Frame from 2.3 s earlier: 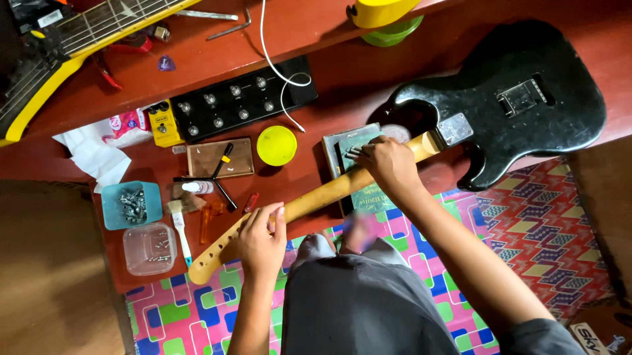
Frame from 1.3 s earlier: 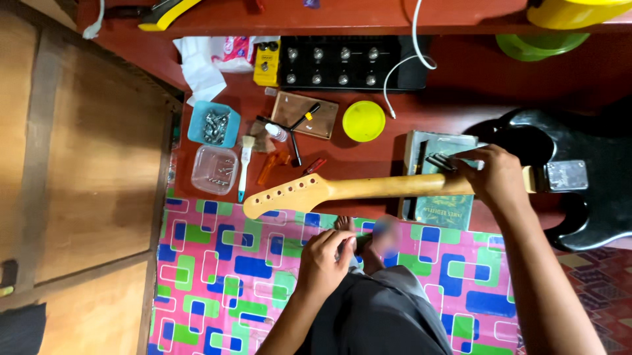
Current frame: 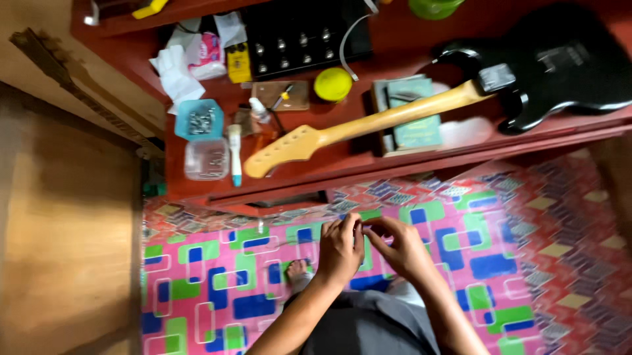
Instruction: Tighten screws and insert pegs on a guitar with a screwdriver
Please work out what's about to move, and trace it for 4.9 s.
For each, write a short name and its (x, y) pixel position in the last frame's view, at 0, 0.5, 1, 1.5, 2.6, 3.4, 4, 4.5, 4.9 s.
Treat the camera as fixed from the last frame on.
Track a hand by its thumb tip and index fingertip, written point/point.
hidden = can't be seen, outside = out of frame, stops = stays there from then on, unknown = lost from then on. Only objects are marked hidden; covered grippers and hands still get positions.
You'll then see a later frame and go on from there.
black electric guitar: (497, 79) (497, 79) (497, 79) (497, 79) (491, 77) (551, 27) (517, 68) (498, 80) (496, 76)
left hand: (360, 226)/(361, 224) (512, 206)/(513, 204) (558, 117)/(552, 107) (541, 122)/(516, 100) (440, 98)/(434, 111) (489, 29)/(458, 46) (444, 93)/(449, 97) (438, 106)/(433, 109) (398, 136)/(402, 137)
right hand: (366, 233)/(362, 224) (511, 216)/(502, 206) (573, 182)/(560, 170) (590, 100)/(591, 63) (528, 127)/(532, 72) (587, 89)/(581, 36) (563, 119)/(556, 66) (546, 123)/(536, 77) (543, 123)/(537, 71)

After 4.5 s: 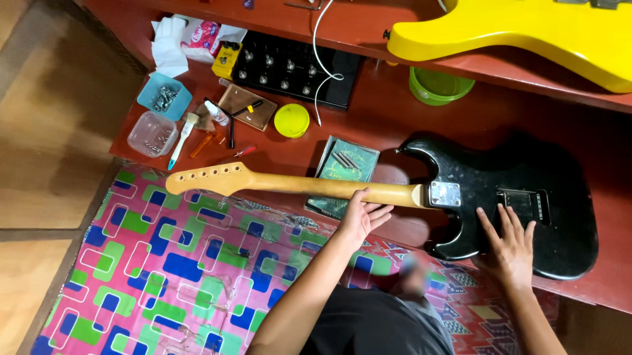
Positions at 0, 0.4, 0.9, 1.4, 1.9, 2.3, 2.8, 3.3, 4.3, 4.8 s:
red-handled screwdriver: (237, 155) (237, 155) (247, 150) (243, 192) (472, 228) outside outside outside outside outside
left hand: (368, 192)/(372, 190) (312, 203)/(317, 205) (223, 181)/(214, 177) (223, 212)/(224, 210) (395, 250)/(408, 244) (581, 219)/(580, 219) (526, 202)/(526, 186) (522, 203)/(522, 188) stops
right hand: (476, 257)/(480, 211) (471, 256)/(483, 206) (469, 258)/(482, 205) (472, 256)/(486, 204) (492, 262)/(480, 237) (595, 233)/(565, 230) (600, 210)/(577, 214) (599, 205)/(576, 210) (596, 203)/(573, 208) (595, 202)/(572, 207)

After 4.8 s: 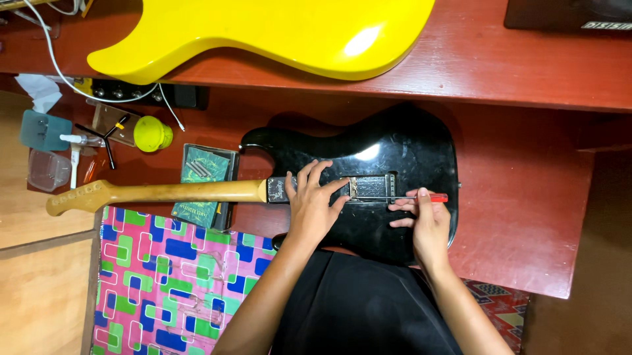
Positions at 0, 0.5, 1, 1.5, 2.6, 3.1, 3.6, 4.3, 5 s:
red-handled screwdriver: (404, 198) (405, 193) (409, 181) (406, 181) (405, 182) (405, 181) (406, 181) (406, 177) (440, 188)
right hand: (426, 189)/(408, 195) (432, 180)/(423, 187) (437, 185)/(434, 174) (429, 184)/(427, 174) (427, 181)/(425, 173) (428, 181)/(424, 174) (429, 178)/(425, 172) (427, 185)/(427, 170) (483, 165)/(472, 157)

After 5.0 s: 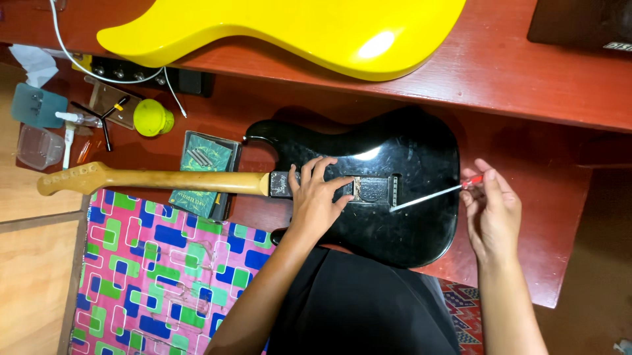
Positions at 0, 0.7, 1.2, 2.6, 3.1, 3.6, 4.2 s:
red-handled screwdriver: (444, 191) (393, 200) (245, 167) (388, 210) (414, 191) (406, 190) (402, 192)
metal tremolo spring: (196, 158) (189, 156) (186, 155) (347, 201) (382, 201) (378, 200) (372, 201)
left hand: (351, 198)/(351, 181) (321, 186)/(328, 172) (188, 158)/(190, 144) (350, 197)/(354, 192) (348, 202)/(349, 197) (360, 204)/(361, 200) (357, 198)/(357, 193)
right hand: (490, 171)/(478, 162) (440, 184)/(426, 177) (207, 169)/(219, 163) (354, 215)/(355, 201) (391, 204)/(396, 202) (389, 203)/(395, 200) (386, 202)/(388, 201)

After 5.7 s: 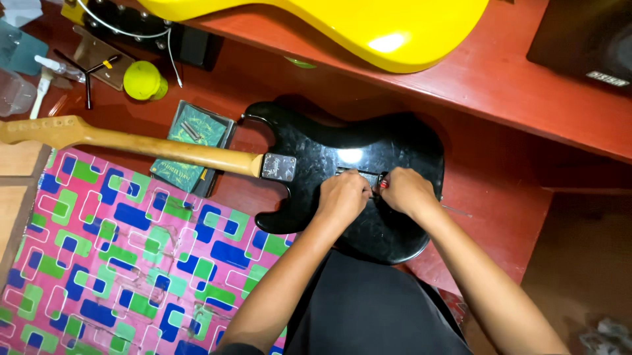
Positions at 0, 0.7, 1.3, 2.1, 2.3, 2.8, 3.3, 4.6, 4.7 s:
red-handled screwdriver: (390, 184) (398, 194) (362, 182) (205, 133) (203, 130) (200, 128) (238, 196) (380, 179) (378, 178)
metal tremolo spring: (373, 192) (359, 195) stops
metal tremolo spring: (190, 131) (190, 131) (190, 131) (185, 126) (185, 124) (171, 121) (220, 180) (353, 187) (352, 187)
left hand: (366, 194)/(365, 197) (317, 190)/(318, 187) (197, 154)/(203, 149) (171, 126)/(173, 118) (175, 129)/(173, 120) (170, 128)/(167, 117) (239, 169)/(255, 168) (334, 182)/(334, 180) (336, 184)/(335, 180)
right hand: (382, 189)/(386, 191) (382, 199)/(381, 194) (337, 180)/(340, 183) (190, 134)/(199, 135) (186, 135)/(197, 132) (183, 132)/(191, 123) (217, 176)/(212, 167) (360, 191)/(362, 186) (360, 190)/(360, 184)

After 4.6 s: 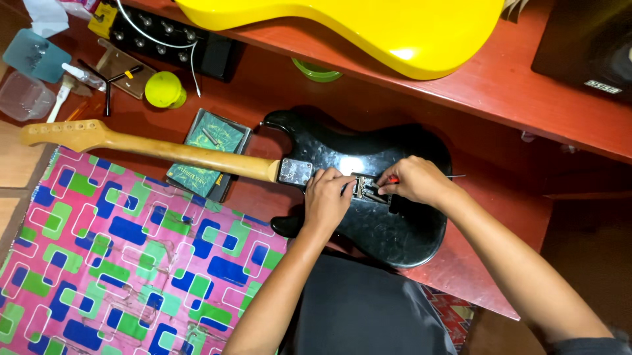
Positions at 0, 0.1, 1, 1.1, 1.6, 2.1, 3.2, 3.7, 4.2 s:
red-handled screwdriver: (398, 179) (396, 179) (400, 179) (398, 180) (396, 184) (412, 185) (403, 187) (286, 184) (375, 208)
metal tremolo spring: (210, 137) (210, 137) (210, 137) (210, 137) (210, 137) (210, 137) (210, 137) (202, 125) (361, 196)
left hand: (354, 183)/(352, 181) (355, 185)/(353, 181) (356, 187)/(356, 182) (356, 187)/(357, 182) (355, 186)/(356, 182) (354, 186)/(354, 182) (187, 138)/(193, 123) (207, 122)/(211, 121) (351, 199)/(357, 191)
right hand: (379, 192)/(380, 187) (379, 190)/(378, 185) (382, 190)/(380, 184) (380, 191)/(378, 186) (379, 193)/(377, 189) (393, 194)/(394, 187) (378, 178)/(382, 181) (262, 172)/(265, 166) (347, 192)/(356, 187)

